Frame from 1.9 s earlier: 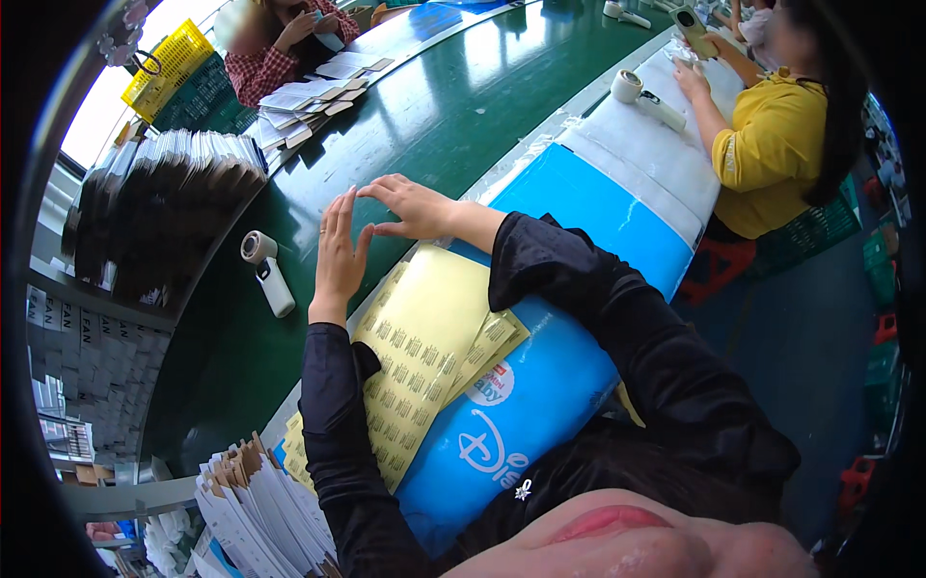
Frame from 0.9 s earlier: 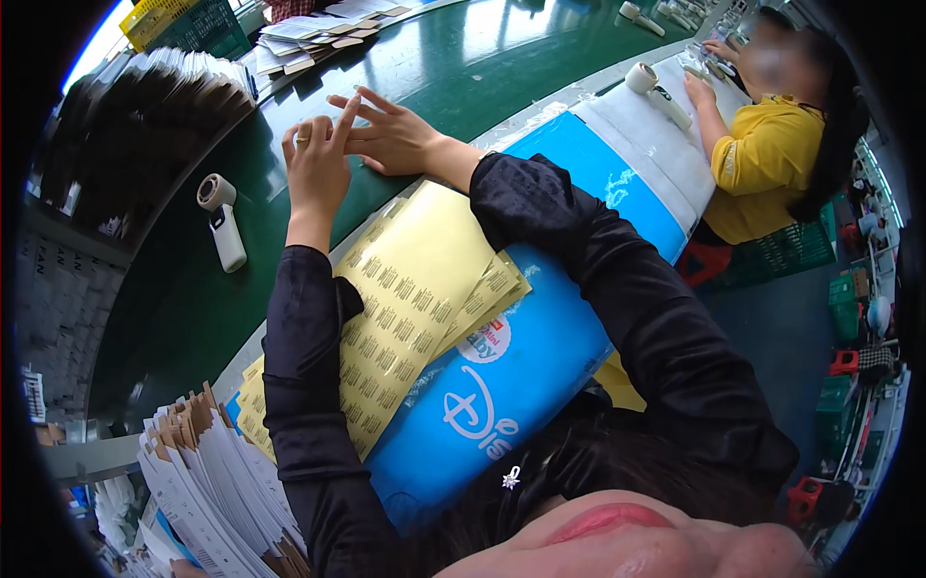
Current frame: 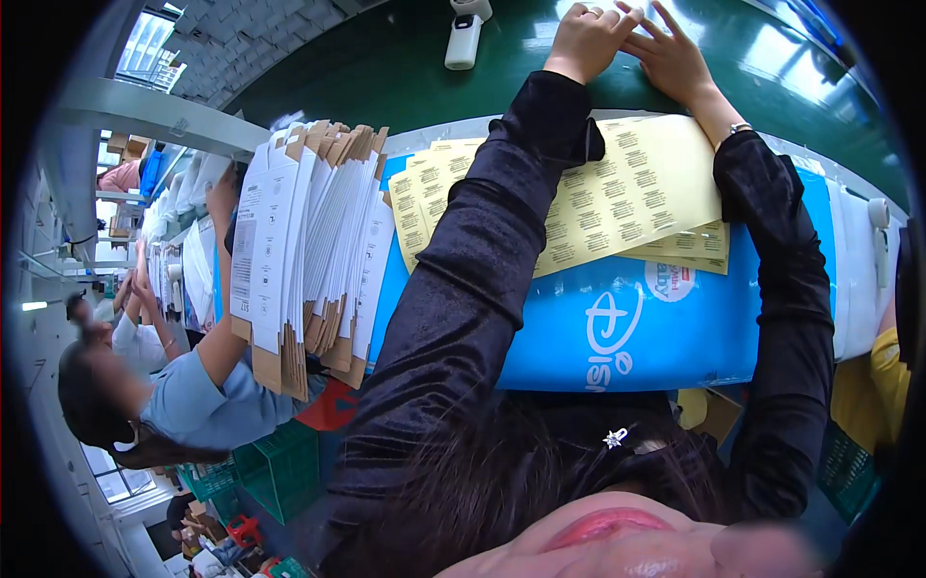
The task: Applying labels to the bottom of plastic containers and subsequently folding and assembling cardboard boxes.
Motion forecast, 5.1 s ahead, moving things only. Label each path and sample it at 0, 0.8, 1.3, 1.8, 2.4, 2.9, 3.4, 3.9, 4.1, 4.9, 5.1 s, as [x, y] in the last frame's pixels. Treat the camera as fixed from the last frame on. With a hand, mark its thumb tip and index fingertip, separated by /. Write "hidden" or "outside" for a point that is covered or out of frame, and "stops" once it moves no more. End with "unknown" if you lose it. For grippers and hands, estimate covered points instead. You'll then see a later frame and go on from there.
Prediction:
yellow label sheet: [615, 191] [615, 191] [615, 191] [615, 191] [615, 191] [615, 191] [615, 191] [615, 191] [617, 185] [641, 208] [652, 206]
left hand: [608, 46]/[620, 21] outside outside outside outside outside [607, 19]/[616, 11] [665, 67]/[690, 46] [652, 84]/[670, 63] [680, 162]/[681, 129] [685, 159]/[682, 132]
right hand: [631, 50]/[610, 28] outside outside outside outside [634, 11]/outside [643, 48]/[608, 24] [681, 140]/[688, 96] [679, 168]/[692, 115] [697, 183]/[717, 118] [708, 176]/[723, 117]

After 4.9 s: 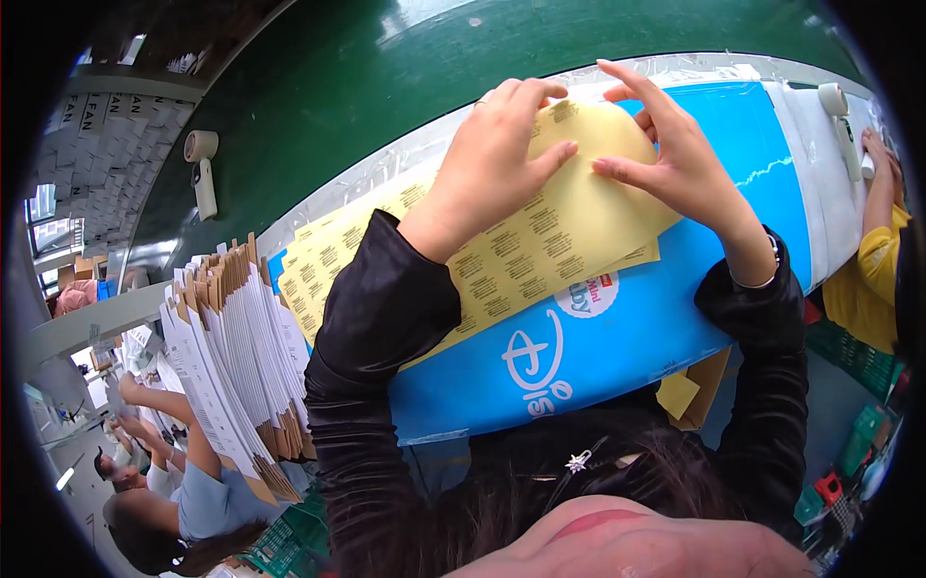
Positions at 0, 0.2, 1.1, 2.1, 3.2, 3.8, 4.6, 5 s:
yellow label sheet: [518, 238] [533, 229] [533, 243] [571, 234] [427, 361] stops
white cardboard fan box: hidden hidden hidden hidden [130, 375] outside [556, 14] [581, 64]
left hand: [564, 141]/[554, 98] [569, 135]/[557, 100] [608, 123]/[595, 116] [618, 113]/[602, 102] [200, 411]/[161, 388] [382, 104]/outside unknown
right hand: [594, 158]/[596, 67] [607, 142]/[604, 62] [649, 124]/[637, 62] [653, 109]/[641, 78] [548, 117]/outside unknown

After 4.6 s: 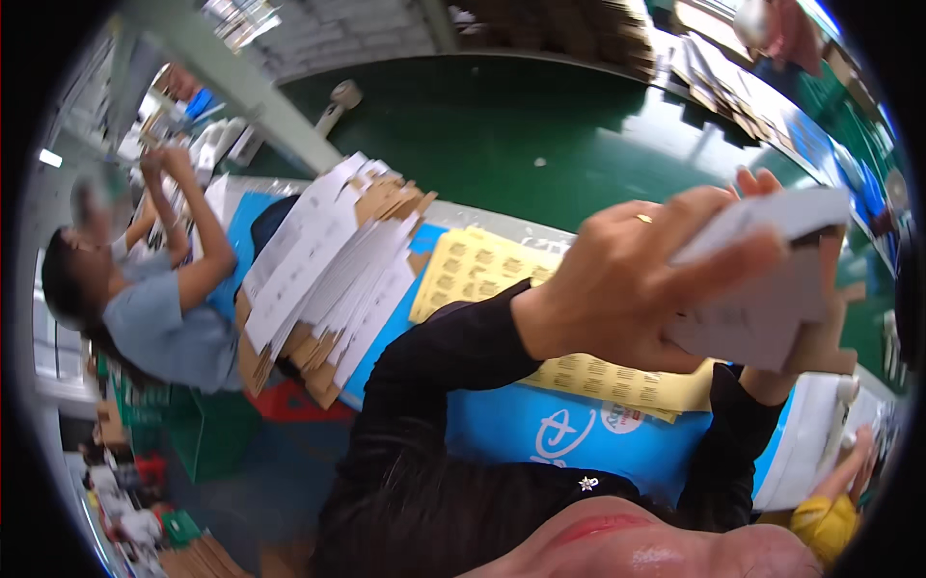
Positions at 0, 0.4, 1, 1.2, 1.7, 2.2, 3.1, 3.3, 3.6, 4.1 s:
white cardboard fan box: [745, 282] [729, 308] [715, 261] [706, 257] [703, 260] [696, 215] [582, 188] [549, 183] [497, 177] [497, 177]
white cardboard fan box: hidden hidden hidden hidden hidden hidden [461, 240] [476, 238] [507, 279] [639, 313]
left hand: [699, 333]/[778, 244] [719, 351]/[780, 354] [737, 340]/[775, 316] [734, 340]/[773, 306] [728, 346]/[773, 317] [670, 254]/[729, 269] [436, 280]/[448, 245] [488, 295]/[517, 268] [489, 314]/[478, 254] [586, 384]/[602, 324]
right hand: [820, 261]/[792, 176] [799, 331]/[800, 224] [799, 294]/[808, 244] [803, 278]/[800, 224] [801, 279]/[796, 217] [813, 302]/[803, 189] [672, 278]/[650, 151] [652, 262]/[637, 147] [663, 288]/[629, 216] [815, 313]/[717, 157]

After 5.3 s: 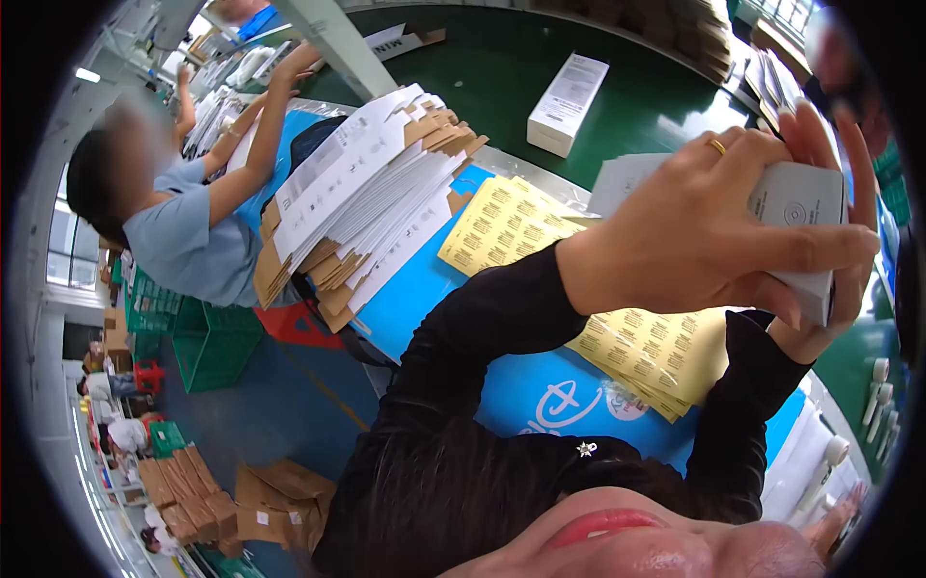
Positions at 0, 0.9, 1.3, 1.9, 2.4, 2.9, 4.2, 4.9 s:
white cardboard fan box: [752, 224] [727, 184] [471, 80] stops
white cardboard fan box: hidden hidden [337, 173] [624, 125] [684, 161] [738, 241] [700, 243] [576, 58]
left hand: [794, 324]/[845, 267] [731, 227]/[782, 213] [375, 183]/[353, 133] [653, 168]/[683, 127] [702, 207]/[736, 112] [733, 275]/[800, 261] [750, 289]/[808, 289] [350, 193]/[357, 151]
right hand: [866, 257]/[828, 135] [765, 222]/[772, 119] [671, 201]/[672, 136] [770, 187]/[765, 109] [826, 218]/[799, 119] [859, 238]/[796, 118] [816, 310]/[796, 222] [665, 241]/[654, 177]

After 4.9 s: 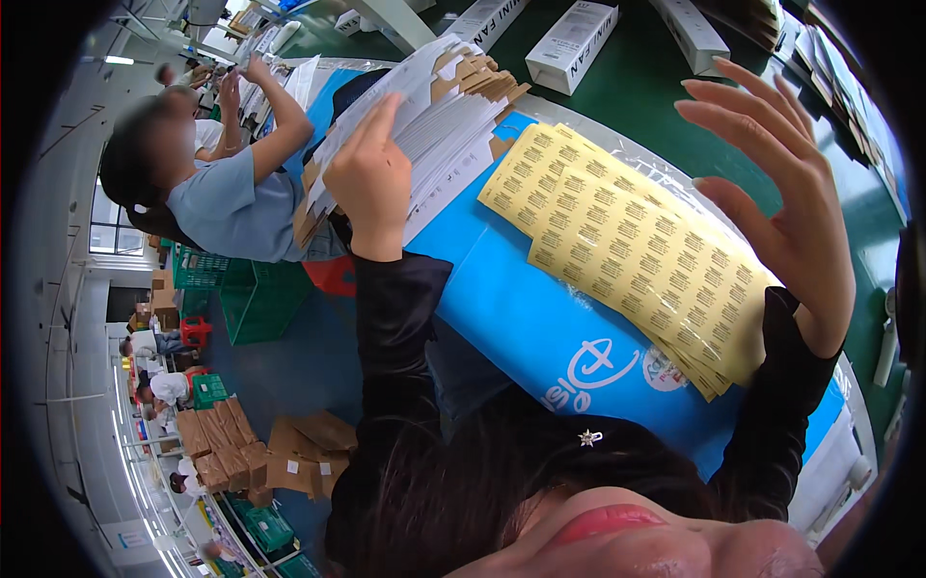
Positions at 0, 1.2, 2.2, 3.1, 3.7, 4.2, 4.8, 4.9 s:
white cardboard fan box: [365, 123] [737, 161] [763, 160] outside stops
white cardboard fan box: hidden [373, 130] [373, 130] [373, 130] [405, 100] [660, 87] [760, 172] [755, 169]
left hand: [385, 133]/[391, 92] [803, 252]/[845, 204] [795, 263]/[853, 183] [657, 118]/[697, 71] [407, 138]/[422, 78] [690, 134]/[750, 61] [774, 227]/[836, 202] [773, 237]/[836, 230]
right hand: [708, 180]/[692, 109] [857, 222]/[838, 102] [859, 188]/[814, 68] unknown

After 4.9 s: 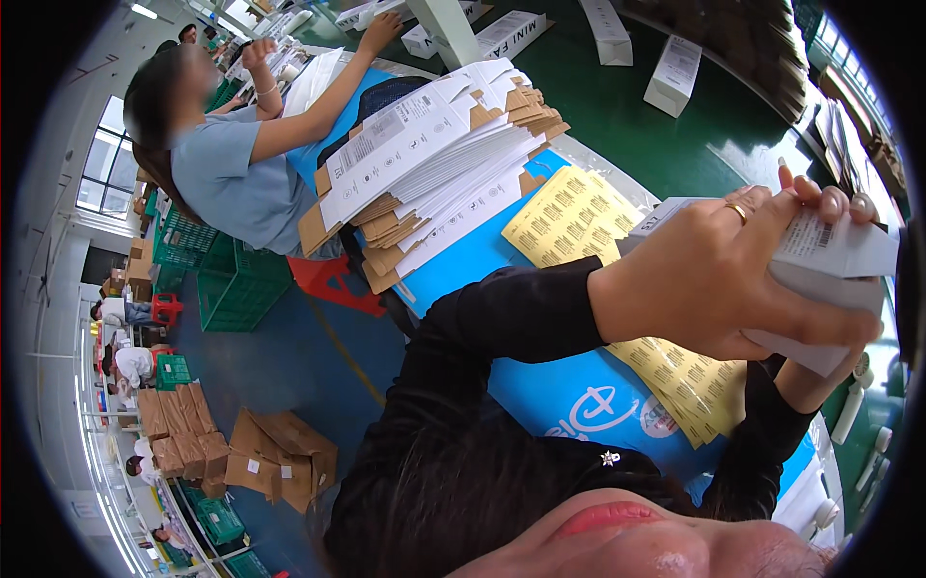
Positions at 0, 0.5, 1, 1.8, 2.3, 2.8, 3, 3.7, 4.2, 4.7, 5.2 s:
white cardboard fan box: [789, 267] [775, 261] [752, 258] [693, 189] [632, 53] stops
white cardboard fan box: [394, 144] [394, 144] [394, 144] [394, 144] [402, 124] [410, 120] [410, 120] [721, 152] [692, 162] [773, 260] [786, 293]
left hand: [786, 321]/[843, 330] [786, 356]/[843, 333] [781, 378]/[845, 275] [737, 233]/[788, 205] [445, 163]/[430, 116] [432, 145]/[444, 108] [435, 144]/[450, 106] [722, 189]/[774, 165] [739, 227]/[813, 177] [779, 333]/[835, 313] [767, 356]/[820, 321]
right hand: [871, 300]/[858, 189] [858, 328]/[850, 222] [847, 300]/[833, 207] [880, 256]/[864, 177] [792, 227]/[800, 162] [743, 241]/[761, 169] [730, 241]/[746, 166] [827, 244]/[805, 161] [807, 268]/[816, 200] [869, 330]/[848, 191] [870, 344]/[875, 253]

